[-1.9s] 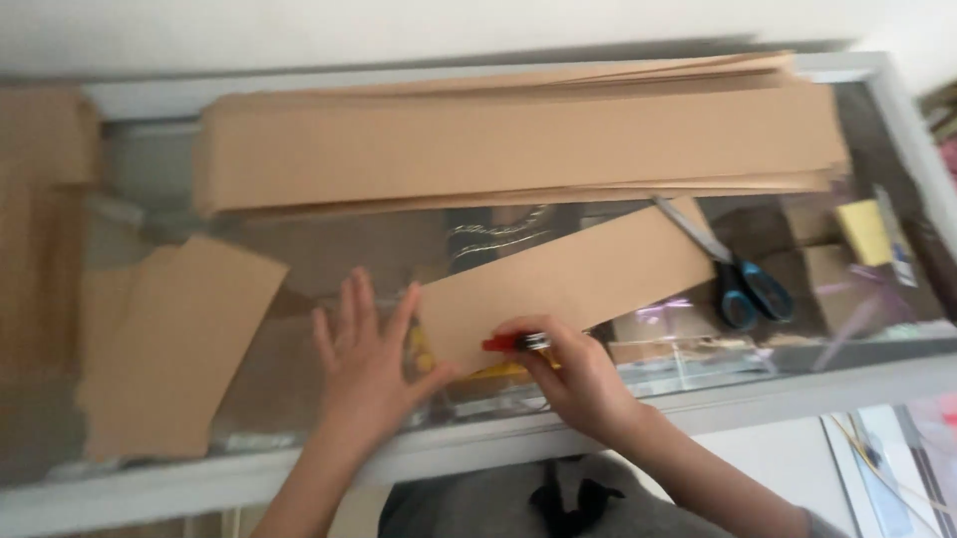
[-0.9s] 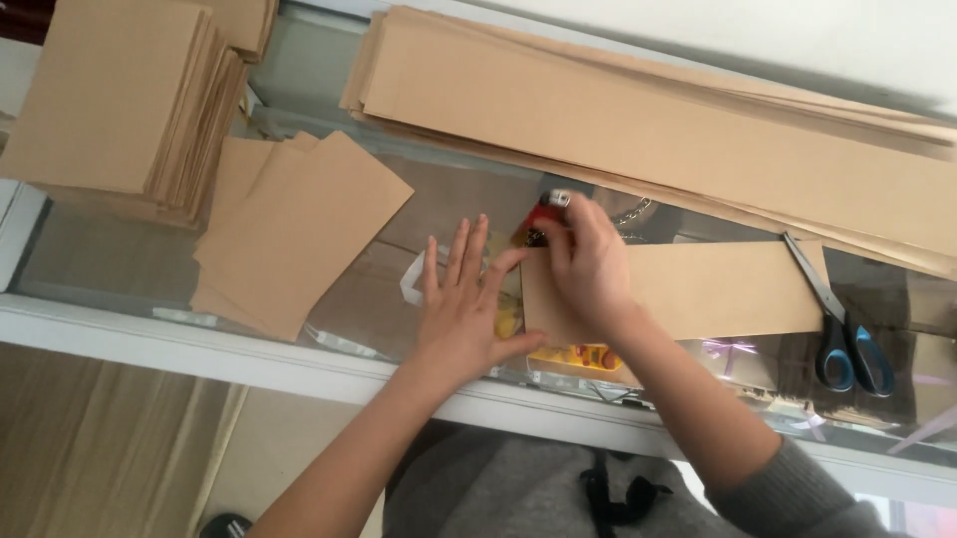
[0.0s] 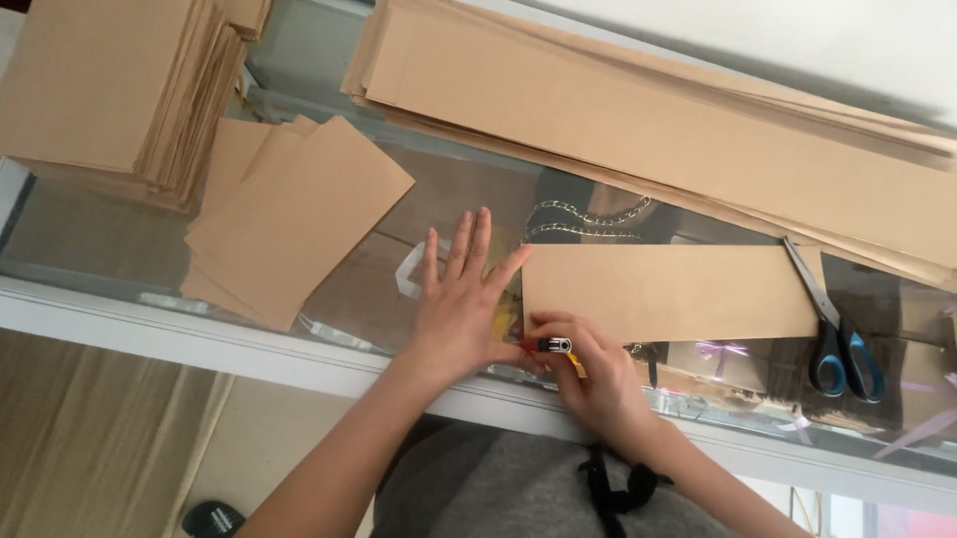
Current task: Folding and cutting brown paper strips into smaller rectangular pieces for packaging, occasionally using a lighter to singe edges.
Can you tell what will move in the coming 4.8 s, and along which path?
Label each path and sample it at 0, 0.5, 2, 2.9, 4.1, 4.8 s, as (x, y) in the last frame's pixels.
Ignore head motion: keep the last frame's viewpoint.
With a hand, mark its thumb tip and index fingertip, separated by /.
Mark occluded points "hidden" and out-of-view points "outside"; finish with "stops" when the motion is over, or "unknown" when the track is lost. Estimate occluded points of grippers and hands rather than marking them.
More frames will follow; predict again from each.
red lighter: (546, 345) (544, 318) (940, 318) (929, 314) stops
brown paper strip: (670, 293) (665, 290) (673, 287) (682, 286) (698, 284) (696, 284)
left hand: (543, 373)/(529, 245) (537, 347)/(514, 237) (574, 346)/(580, 307) (579, 340)/(568, 333) stops
right hand: (543, 348)/(533, 336) (532, 319)/(530, 309) (933, 313)/(949, 339) (887, 342)/(893, 339) (898, 313)/(855, 313) (882, 317)/(854, 307)

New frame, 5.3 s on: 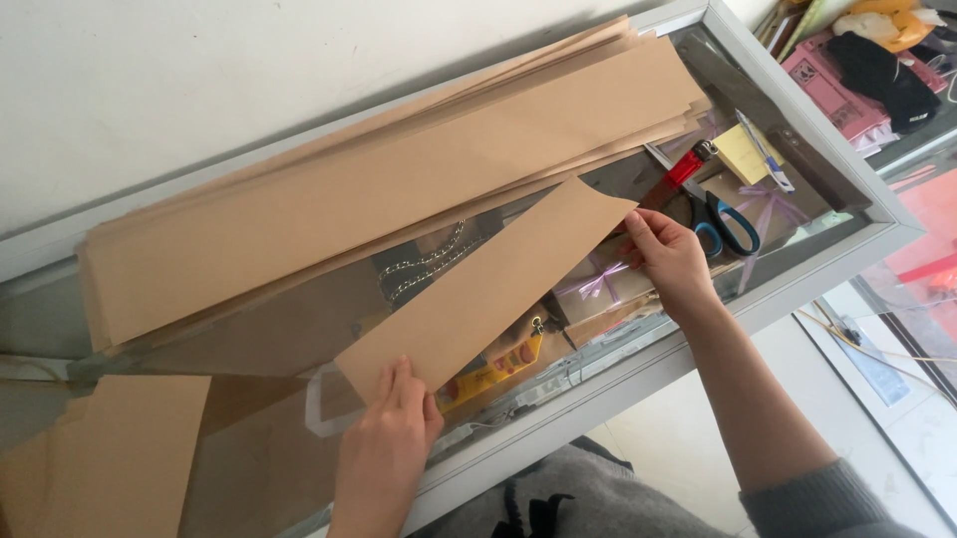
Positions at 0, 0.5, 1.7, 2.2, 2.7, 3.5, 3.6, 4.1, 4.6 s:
black and blue scissors: (709, 206) (709, 206) (709, 206) (709, 206) (709, 206) (709, 206) (709, 206) (709, 212) (712, 226)
brown paper strip: (484, 291) (487, 291) (490, 291) (500, 281) (385, 329) (453, 297) (439, 321) (310, 377) (321, 367)
left hand: (431, 406)/(418, 414) (432, 405)/(418, 414) (428, 401)/(418, 394) (430, 410)/(416, 376) (403, 416)/(306, 369) (367, 358)/(378, 327) (369, 359)/(376, 333) (390, 361)/(409, 390) (406, 364)/(425, 372)
right hand: (630, 216)/(615, 215) (641, 212)/(628, 197) (631, 222)/(622, 214) (505, 323)/(504, 314) (409, 408)/(423, 406) (513, 323)/(512, 317) (525, 291)/(526, 295) (730, 250)/(722, 226) (709, 247)/(721, 225)

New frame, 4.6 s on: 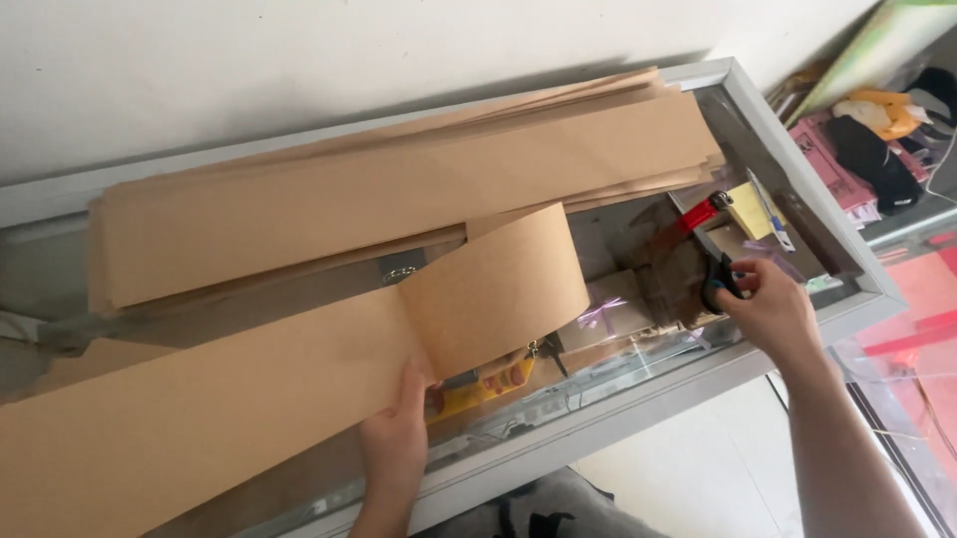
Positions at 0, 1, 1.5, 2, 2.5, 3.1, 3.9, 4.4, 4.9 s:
black and blue scissors: (716, 273) (522, 459) (464, 422) (440, 400) (436, 404) (436, 404) (439, 405) stops
brown paper strip: (329, 359) (286, 397) (258, 398) (273, 387) (287, 377) stops
left hand: (415, 366)/(431, 378) (390, 369)/(408, 377) (363, 356)/(344, 348) (370, 359)/(356, 352) (367, 361)/(357, 356) (371, 361)/(363, 357) (372, 361)/(368, 359) (369, 361)/(359, 357) (369, 361)/(355, 354)
right hand: (717, 292)/(729, 273) (555, 516)/(514, 454) (481, 464)/(453, 416) (456, 434)/(427, 405) (455, 438)/(426, 417) (454, 438)/(421, 408) (450, 445)/(425, 421) (451, 446)/(425, 424) (458, 448)/(433, 411)

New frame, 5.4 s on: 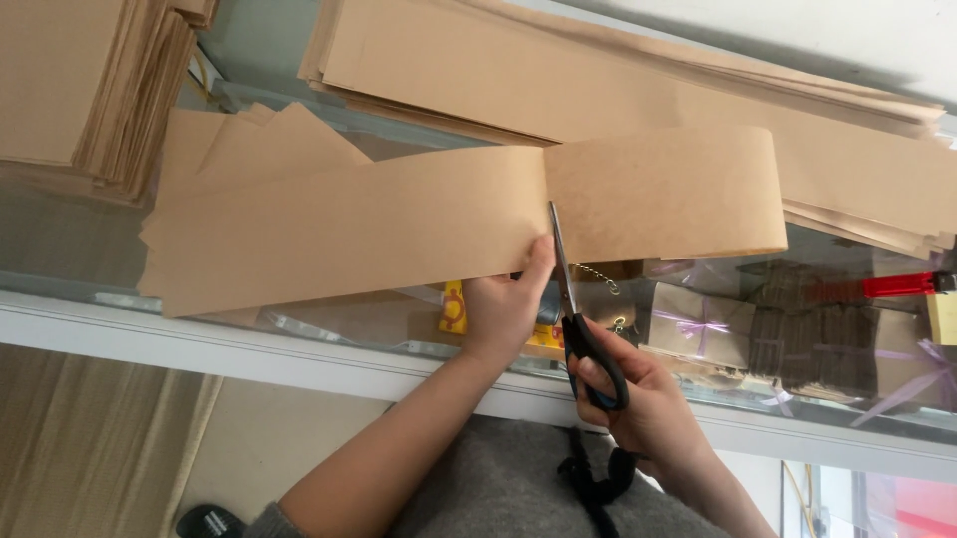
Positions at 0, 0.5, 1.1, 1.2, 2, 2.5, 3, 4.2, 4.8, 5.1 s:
black and blue scissors: (576, 321) (569, 310) (560, 287) (560, 287) (561, 282) (562, 281) (564, 280) (727, 284) (860, 325) (858, 346)
brown paper strip: (464, 215) (456, 221) (454, 221) (455, 221) (450, 221) (447, 230) (443, 231) (365, 253) (567, 236) (546, 246)
left hand: (544, 239)/(529, 231) (515, 231)/(519, 215) (522, 234)/(524, 223) (522, 234)/(527, 222) (520, 233)/(518, 224) (520, 235)/(530, 239) (522, 236)/(532, 241) (538, 245)/(539, 249) (594, 414)/(580, 361) (551, 365)/(536, 332)
right hand: (581, 369)/(566, 320) (582, 349)/(558, 309) (563, 327)/(546, 288) (562, 326)/(546, 288) (565, 321)/(551, 284) (564, 318)/(552, 300) (565, 315)/(559, 321) (701, 334)/(729, 287) (844, 366)/(866, 333) (857, 383)/(865, 361)

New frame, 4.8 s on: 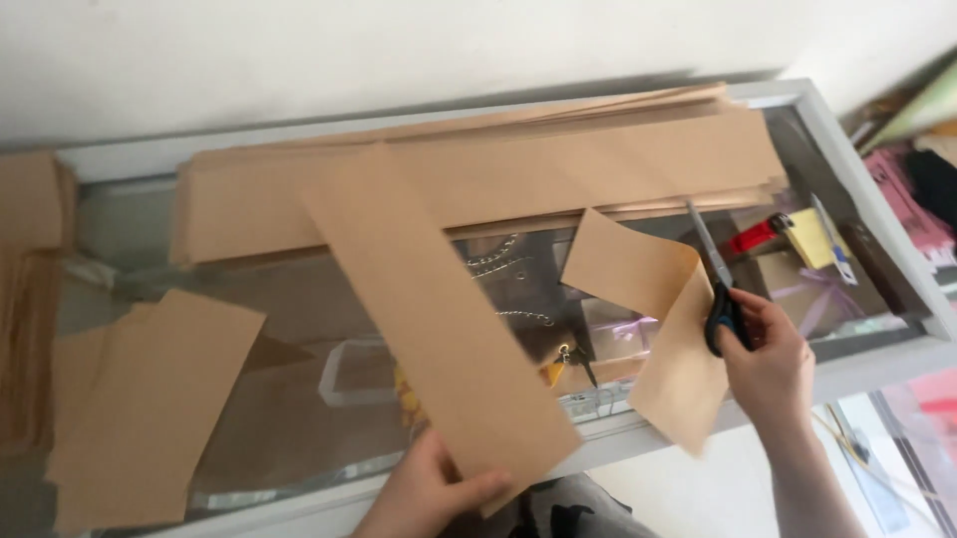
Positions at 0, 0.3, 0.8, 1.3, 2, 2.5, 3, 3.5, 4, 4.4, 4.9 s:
black and blue scissors: (722, 291) (740, 304) stops
brown paper strip: (437, 321) (429, 332) (442, 355) (456, 396) (475, 392) (489, 407) (496, 421) (502, 428) (507, 430) (510, 431) (483, 410)
left hand: (508, 481)/(495, 427) (465, 445)/(454, 412) (460, 472)/(442, 500) (414, 375)/(417, 351) (438, 395)/(436, 430) (455, 405)/(473, 394) (470, 409)/(489, 412) (473, 412)/(480, 446) (481, 418)/(481, 457) (488, 422)/(484, 460) (445, 398)/(447, 391)
right hand: (725, 331)/(730, 295) (752, 338)/(751, 314) (608, 376)/(598, 314) (536, 410)/(518, 426) (508, 392)/(521, 425) (526, 346)/(524, 318) (500, 343)/(490, 325) (501, 346)/(493, 334) (501, 350)/(496, 340) (502, 353)/(498, 344) (528, 342)/(531, 338)

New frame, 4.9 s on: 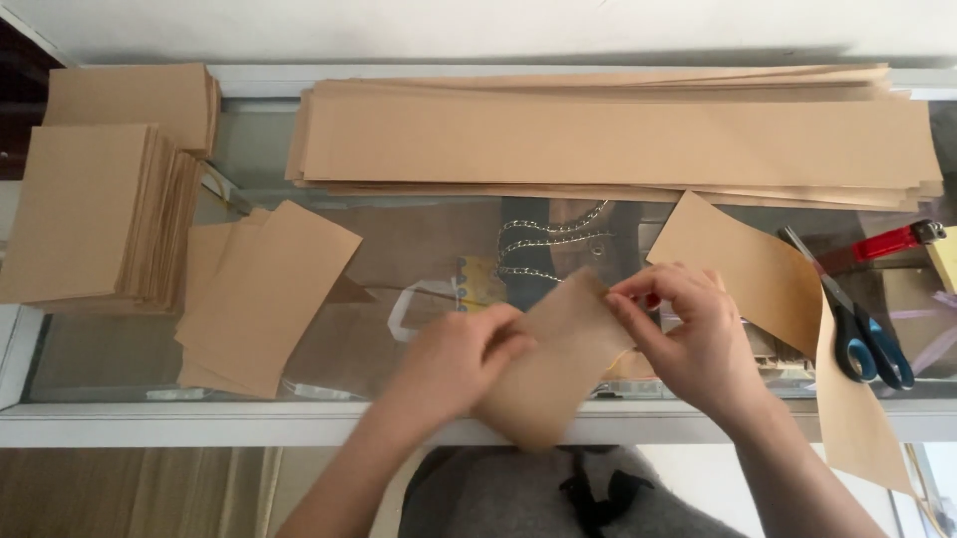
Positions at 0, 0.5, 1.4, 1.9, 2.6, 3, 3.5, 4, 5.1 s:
red lighter: (897, 239) (897, 239) (897, 239) (928, 208) (506, 312) (469, 252) (466, 216) (495, 294) (931, 255)
brown paper strip: (556, 359) (529, 300) (523, 295) (561, 256) (550, 252) stops
left hand: (522, 339)/(522, 333) (569, 315)/(567, 268) (471, 325)/(450, 266) (530, 312)/(486, 259) (520, 337)/(464, 254) (520, 335)/(447, 250) (521, 333)/(466, 268) (527, 346)/(468, 262) (531, 328)/(519, 291)
right hand: (614, 301)/(618, 299) (601, 293)/(605, 293) (769, 275)/(787, 266) (920, 217)/(925, 226) (505, 320)/(498, 305) (469, 260)/(467, 253) (464, 225)/(474, 210) (499, 303)/(489, 291) (918, 263)/(950, 252)

